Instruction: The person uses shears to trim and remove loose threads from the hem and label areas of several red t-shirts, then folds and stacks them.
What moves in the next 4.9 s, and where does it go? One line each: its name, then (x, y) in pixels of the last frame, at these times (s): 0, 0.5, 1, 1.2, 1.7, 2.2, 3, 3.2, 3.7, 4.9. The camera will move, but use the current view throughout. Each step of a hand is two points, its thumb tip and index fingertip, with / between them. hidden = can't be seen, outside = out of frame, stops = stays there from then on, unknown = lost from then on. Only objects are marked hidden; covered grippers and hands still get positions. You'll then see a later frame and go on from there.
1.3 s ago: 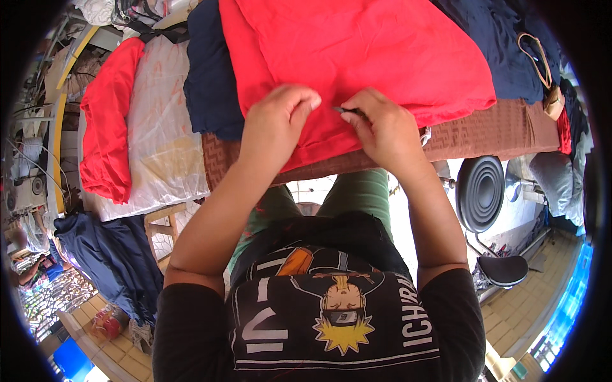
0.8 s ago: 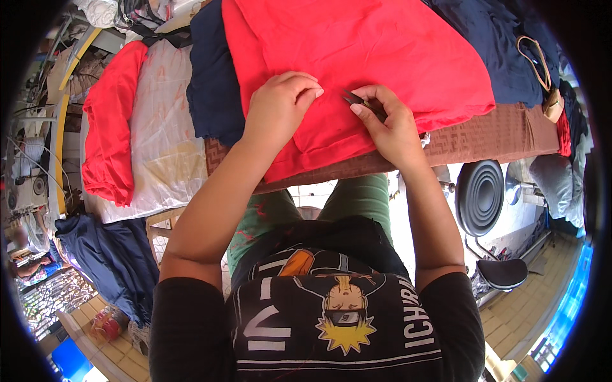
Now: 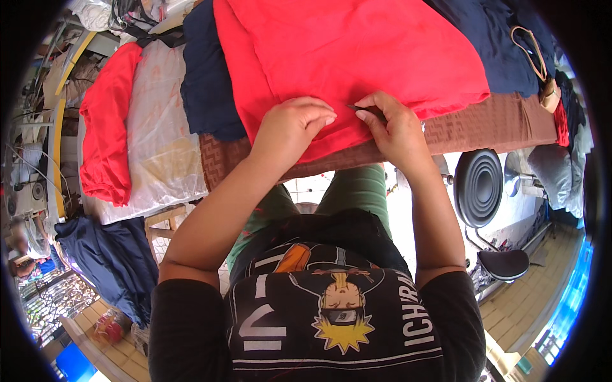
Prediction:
red t-shirt with small logo label: (342, 57) (346, 57) (343, 70) (343, 70) (331, 48) (320, 55) (328, 67) (328, 68) (326, 67) (340, 57)
small black thread snips: (366, 110) (370, 113) (351, 193) (346, 200) (410, 105) (401, 72) (327, 126) (321, 132) (317, 127) (463, 93)
left hand: (329, 121)/(330, 111) (326, 123)/(325, 117) (254, 173)/(255, 161) (285, 162)/(282, 152) (198, 118)/(215, 110) (232, 115)/(227, 107) (287, 139)/(285, 132) (284, 132)/(286, 128) (284, 138)/(285, 132) (329, 119)/(327, 111)
right hand: (361, 113)/(363, 106) (365, 116)/(368, 107) (335, 197)/(328, 174) (333, 214)/(324, 203) (387, 105)/(391, 103) (377, 76)/(397, 63) (316, 131)/(316, 122) (315, 139)/(312, 127) (316, 135)/(312, 120) (453, 98)/(460, 83)

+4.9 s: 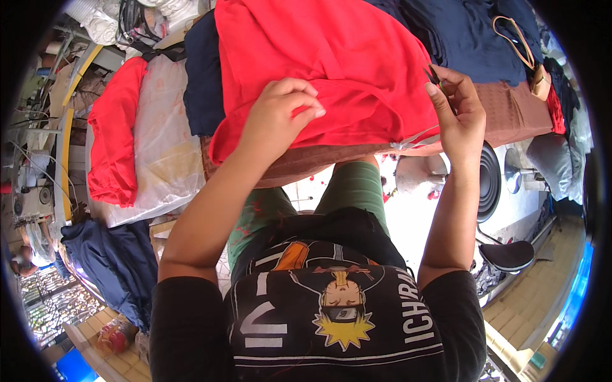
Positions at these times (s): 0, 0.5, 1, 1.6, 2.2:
red t-shirt with small logo label: (323, 62) (314, 66) (206, 57) (209, 64) (238, 90)
small black thread snips: (436, 80) (430, 72) (467, 51) (432, 79) (397, 108)
left hand: (316, 116)/(314, 110) (241, 133)/(235, 113) (74, 141)/(71, 138) (223, 148)/(218, 124) (191, 147)/(194, 131)
right hand: (426, 86)/(432, 71) (422, 77)/(428, 64) (457, 41)/(469, 34) outside (367, 117)/(365, 107)

